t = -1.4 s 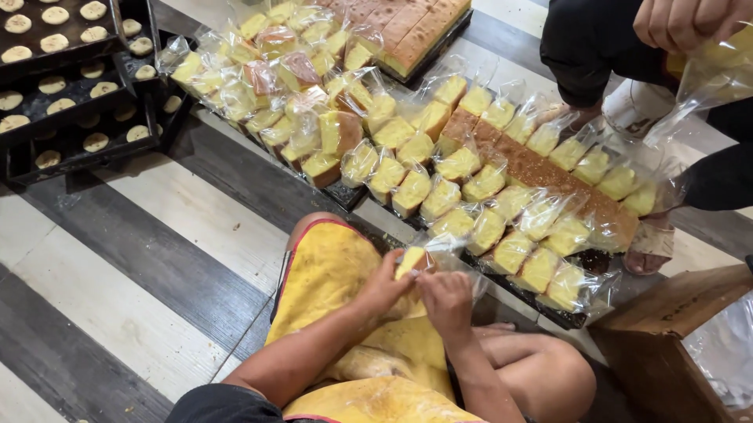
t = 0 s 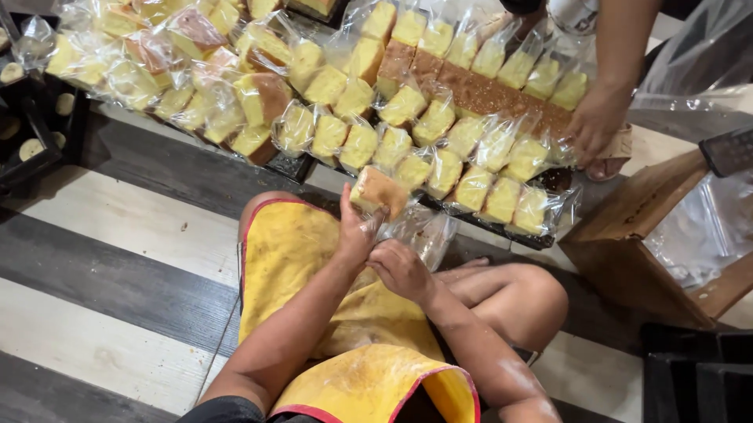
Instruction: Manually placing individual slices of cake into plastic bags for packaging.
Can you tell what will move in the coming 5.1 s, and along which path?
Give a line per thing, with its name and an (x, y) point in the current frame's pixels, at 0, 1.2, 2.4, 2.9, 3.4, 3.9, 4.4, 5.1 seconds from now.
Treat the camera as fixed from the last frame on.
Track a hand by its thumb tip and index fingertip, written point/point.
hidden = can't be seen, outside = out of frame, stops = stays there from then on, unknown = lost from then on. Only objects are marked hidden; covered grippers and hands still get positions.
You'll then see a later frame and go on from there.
yellow cake slice: (379, 193) (398, 237) (584, 181) (581, 191) stops
clear plastic bag: (381, 216) (402, 223) (592, 176) (590, 187) stops
clear plastic bag: hidden hidden hidden (428, 237) (426, 233) (411, 239) (415, 240) (412, 253)
left hand: (384, 209)/(359, 183) (393, 247)/(398, 240) (395, 237)/(395, 232) (393, 239)/(393, 234) (394, 245)/(394, 239) (392, 251)/(389, 245) (385, 228)/(377, 217) (402, 261)/(406, 236)
right hand: (372, 260)/(375, 256) (394, 247)/(394, 224) (575, 183)/(599, 177) (423, 263)/(426, 259) (434, 259)/(431, 253) (413, 259)/(417, 247) (441, 235)/(440, 235) (405, 261)/(404, 255)

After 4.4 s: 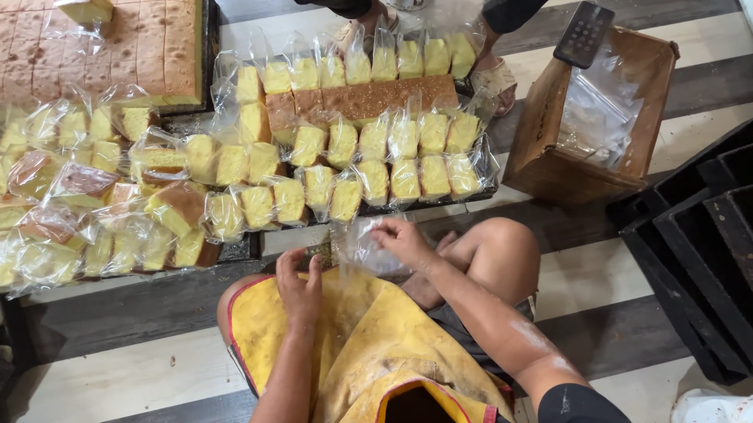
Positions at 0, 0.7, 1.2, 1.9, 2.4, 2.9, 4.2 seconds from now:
clear plastic bag: (353, 253) (353, 267) (360, 271) (356, 261) (365, 268) (372, 279) (343, 263)
brown-topped cake slice: (281, 113) (281, 113) (281, 113) (281, 113) (281, 113) (296, 116) (247, 270)
left hand: (319, 258)/(306, 253) (348, 279)/(339, 255) (370, 284)/(363, 268) (353, 271)/(356, 259) (285, 123)/(282, 135) (301, 115)/(298, 124) (235, 282)/(247, 252)
right hand: (372, 236)/(372, 236) (350, 277)/(345, 272) (358, 269)/(356, 268) (355, 261)/(351, 252) (356, 255)/(361, 253) (357, 264)/(363, 266) (356, 247)/(351, 235)

